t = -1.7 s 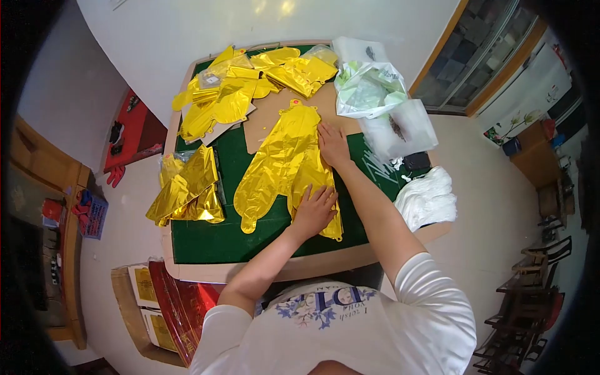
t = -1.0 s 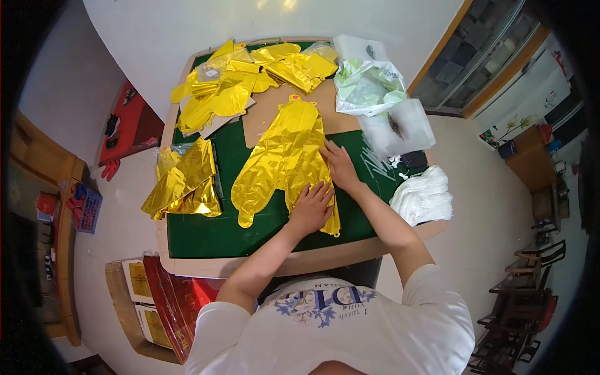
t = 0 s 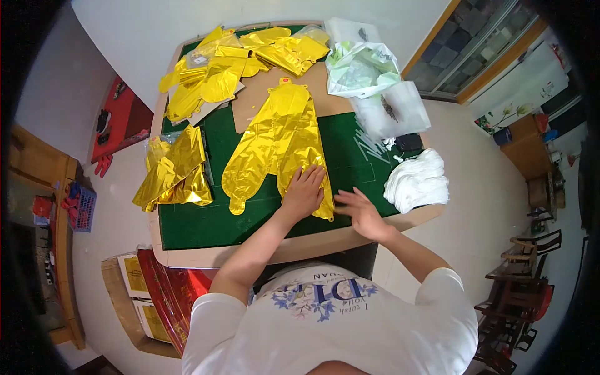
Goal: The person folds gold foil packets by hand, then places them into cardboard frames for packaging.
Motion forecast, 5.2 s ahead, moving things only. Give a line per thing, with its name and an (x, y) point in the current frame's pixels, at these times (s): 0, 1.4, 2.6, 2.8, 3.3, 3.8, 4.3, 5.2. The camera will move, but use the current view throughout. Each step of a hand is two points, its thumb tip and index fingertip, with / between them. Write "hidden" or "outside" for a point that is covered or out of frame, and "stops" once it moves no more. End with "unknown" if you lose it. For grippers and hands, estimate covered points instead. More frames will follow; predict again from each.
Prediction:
left hand: (321, 189)/(323, 170) (323, 191)/(324, 171) (314, 194)/(311, 173) (313, 194)/(309, 174) (280, 161)/(270, 146) (270, 122)/(248, 117) (267, 117)/(255, 112) (266, 98)/(263, 100)
right hand: (353, 213)/(335, 204) (320, 147)/(320, 126) (323, 163)/(317, 146) (322, 163)/(315, 146) unknown

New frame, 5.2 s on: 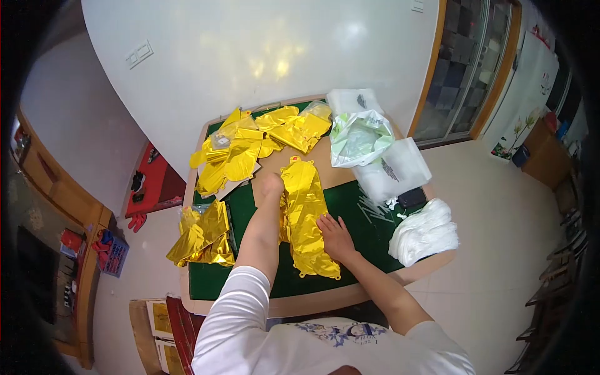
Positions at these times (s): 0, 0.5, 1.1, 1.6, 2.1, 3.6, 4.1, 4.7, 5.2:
left hand: (279, 176)/(277, 177) (274, 190)/(265, 189) (278, 197)/(264, 200) (269, 214)/(257, 219) (295, 212)/(292, 216) (313, 241)/(313, 227) (314, 242)/(315, 227) (318, 243)/(317, 227) (310, 233)/(308, 219)

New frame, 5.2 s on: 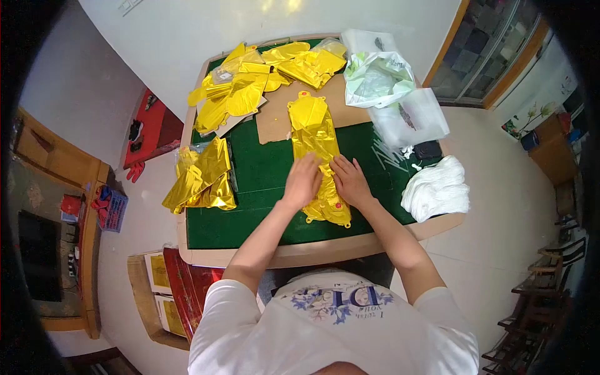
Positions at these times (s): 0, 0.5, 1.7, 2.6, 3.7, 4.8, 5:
left hand: (320, 174)/(319, 159) (295, 133)/(294, 124) (294, 124)/(295, 119) (291, 167)/(288, 154) (293, 164)/(289, 147) (294, 128)/(291, 115) (293, 128)/(289, 114)

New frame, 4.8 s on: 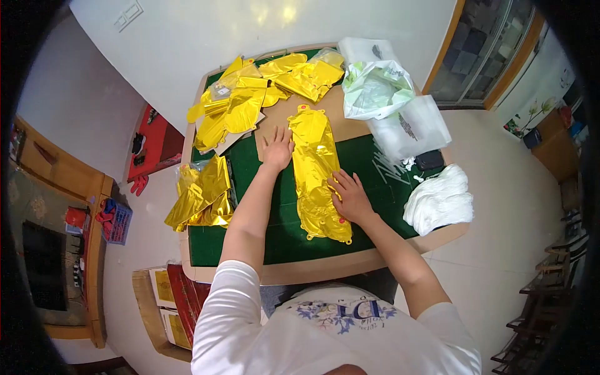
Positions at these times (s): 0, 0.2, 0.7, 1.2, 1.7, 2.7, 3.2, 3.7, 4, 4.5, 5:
gold foil balloon: (317, 172) (317, 172) (317, 174) (316, 173) (316, 173) (315, 174) (317, 189) (317, 180) (316, 181) (319, 183) (321, 182)
small rectangular cardboard sheet: (232, 140) (232, 140) (232, 140) (232, 140) (232, 140) (232, 126) (285, 175) (310, 151) stops
left hand: (292, 144)/(289, 131) (292, 143)/(287, 129) (295, 174)/(279, 153) (297, 192)/(288, 171) (290, 143)/(285, 131) (218, 142)/(218, 141) (258, 203)/(259, 197) (294, 180)/(296, 176) (303, 184)/(304, 171) (311, 190)/(310, 177) (310, 190)/(311, 177)

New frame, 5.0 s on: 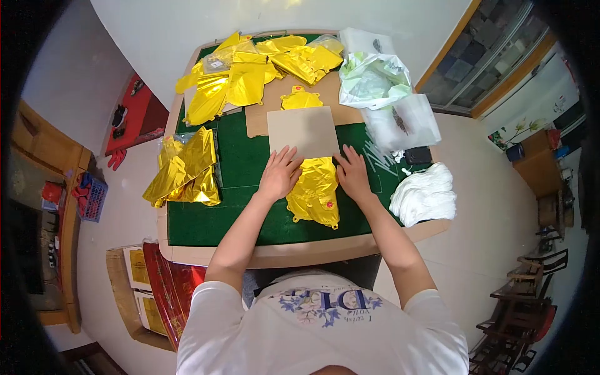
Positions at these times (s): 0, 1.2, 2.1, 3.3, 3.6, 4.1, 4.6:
right hand: (339, 166)/(339, 153) (343, 177)/(339, 169) (331, 177)/(325, 169) (325, 180)/(323, 162) (320, 180)/(316, 164) (318, 179)/(312, 172) (323, 184)/(313, 177)

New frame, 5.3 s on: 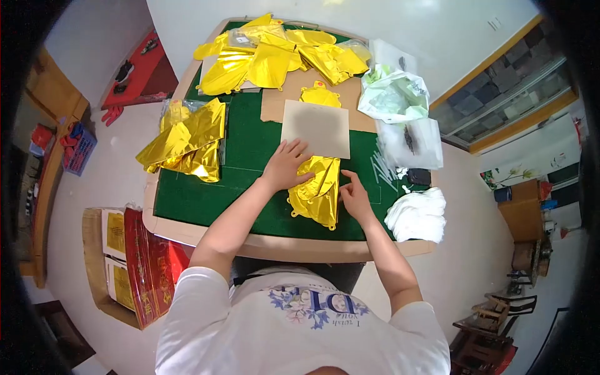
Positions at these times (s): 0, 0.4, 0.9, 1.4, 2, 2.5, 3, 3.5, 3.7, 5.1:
gold foil balloon: (319, 164) (319, 163) (315, 163) (316, 191) (317, 196) (316, 166) (323, 152) (324, 150) stops
small rectangular cardboard sheet: (316, 128) (316, 129) (316, 129) (317, 155) (319, 156) (320, 147) (320, 156) stops
right hand: (344, 189)/(344, 172) (337, 179)/(331, 163) (332, 171)/(325, 159) (333, 200)/(326, 188) (335, 192)/(331, 184) (334, 179)/(333, 172) (340, 171)/(345, 173) (343, 174)/(346, 177) (341, 185)/(345, 189) (343, 163)/(349, 161)

